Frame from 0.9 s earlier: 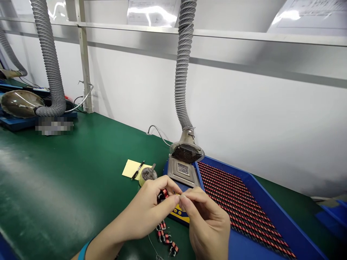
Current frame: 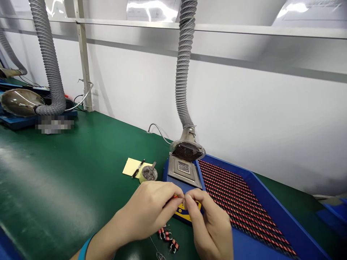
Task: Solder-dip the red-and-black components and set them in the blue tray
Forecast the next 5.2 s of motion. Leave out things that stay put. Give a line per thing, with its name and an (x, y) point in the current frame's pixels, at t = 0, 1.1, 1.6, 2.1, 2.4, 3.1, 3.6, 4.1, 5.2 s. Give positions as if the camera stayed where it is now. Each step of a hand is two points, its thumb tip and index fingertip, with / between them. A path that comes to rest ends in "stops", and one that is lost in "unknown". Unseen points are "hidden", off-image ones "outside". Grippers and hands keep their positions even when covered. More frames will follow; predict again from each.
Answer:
bunch of red-and-black components: (175, 197) hidden (165, 200) (166, 201) (166, 202) (167, 204) (176, 201) hidden (170, 185)
left hand: (179, 196)/(182, 204) (181, 199)/(182, 209) (180, 196)/(181, 205) (179, 195)/(182, 204) (181, 198)/(183, 209) (181, 198)/(184, 207) (182, 197)/(185, 207) (182, 198)/(185, 208) (182, 191)/(182, 170)
right hand: (185, 194)/(181, 204) (191, 191)/(189, 218) (186, 201)/(185, 198) (187, 202)/(185, 197) (196, 193)/(189, 217) (199, 198)/(194, 218) (201, 195)/(195, 219) (198, 193)/(193, 219) (178, 187)/(173, 178)

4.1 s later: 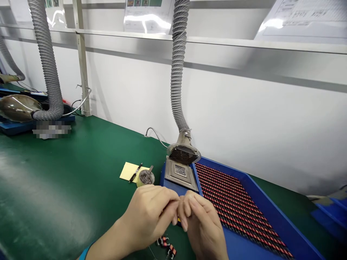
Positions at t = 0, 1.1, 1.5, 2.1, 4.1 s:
bunch of red-and-black components: hidden (165, 187) (155, 193) (166, 189) (185, 163)
left hand: (175, 199)/(178, 209) (175, 193)/(176, 173) (152, 166)/(152, 171) (160, 177)/(162, 177) (151, 186)/(152, 184)
right hand: (190, 194)/(186, 219) (172, 189)/(168, 181) (160, 192)/(160, 190) (171, 186)/(169, 184) (181, 161)/(183, 162)

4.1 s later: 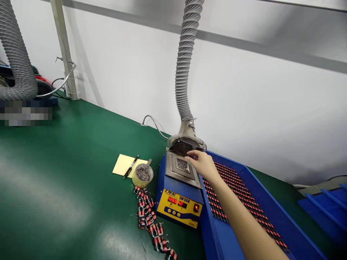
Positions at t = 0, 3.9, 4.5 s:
bunch of red-and-black components: hidden (139, 212) (164, 203)
left hand: (150, 186)/(151, 183) (135, 219)/(138, 219) (175, 218)/(172, 205)
right hand: (184, 155)/(186, 155) (171, 247)/(164, 245) (219, 217)/(198, 215)

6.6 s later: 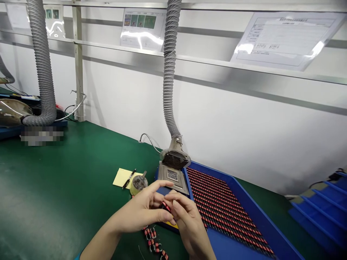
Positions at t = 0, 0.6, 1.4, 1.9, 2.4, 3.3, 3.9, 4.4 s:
bunch of red-and-black components: (166, 207) (160, 203) (154, 193) (152, 192) (150, 191) (154, 200) (153, 199) hidden
left hand: (173, 218)/(176, 186) (170, 214)/(173, 189) (166, 192)/(166, 197) (165, 189)/(163, 198) (163, 187)/(161, 196) (165, 195)/(165, 204) (163, 195)/(164, 203) (165, 197)/(166, 205)
right hand: (174, 200)/(168, 200) (169, 196)/(164, 199) (166, 192)/(164, 197) (164, 192)/(164, 198) (164, 193)/(163, 191) (177, 194)/(171, 201) (172, 195)/(169, 202) (175, 192)/(171, 213)

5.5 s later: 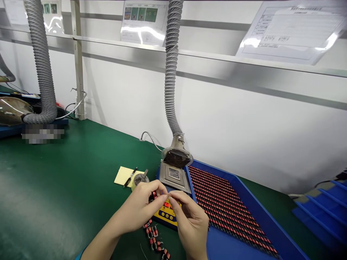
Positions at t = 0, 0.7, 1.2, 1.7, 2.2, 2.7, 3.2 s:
bunch of red-and-black components: (154, 195) (154, 196) (155, 200) (156, 197) (161, 188) (154, 193) (158, 196)
left hand: (167, 192)/(166, 202) (166, 193)/(166, 202) (167, 195)/(167, 205) (168, 197)/(168, 207) (170, 194)/(170, 177) (162, 178)/(162, 183) (161, 186)/(160, 182)
right hand: (169, 198)/(166, 197) (169, 198)/(167, 197) (176, 193)/(172, 207) (180, 193)/(176, 201) (170, 188)/(166, 184) (158, 192)/(157, 188) (163, 190)/(162, 188)

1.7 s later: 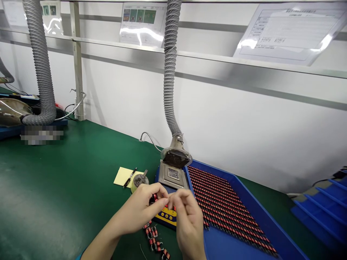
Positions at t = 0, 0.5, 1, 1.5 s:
bunch of red-and-black components: (155, 197) (160, 188) (153, 193) (157, 196)
left hand: (167, 197)/(167, 207) (169, 194)/(169, 177) (161, 178)/(161, 183) (160, 186)/(159, 182)
right hand: (179, 193)/(174, 201) (169, 188)/(165, 184) (157, 192)/(156, 188) (162, 190)/(161, 188)

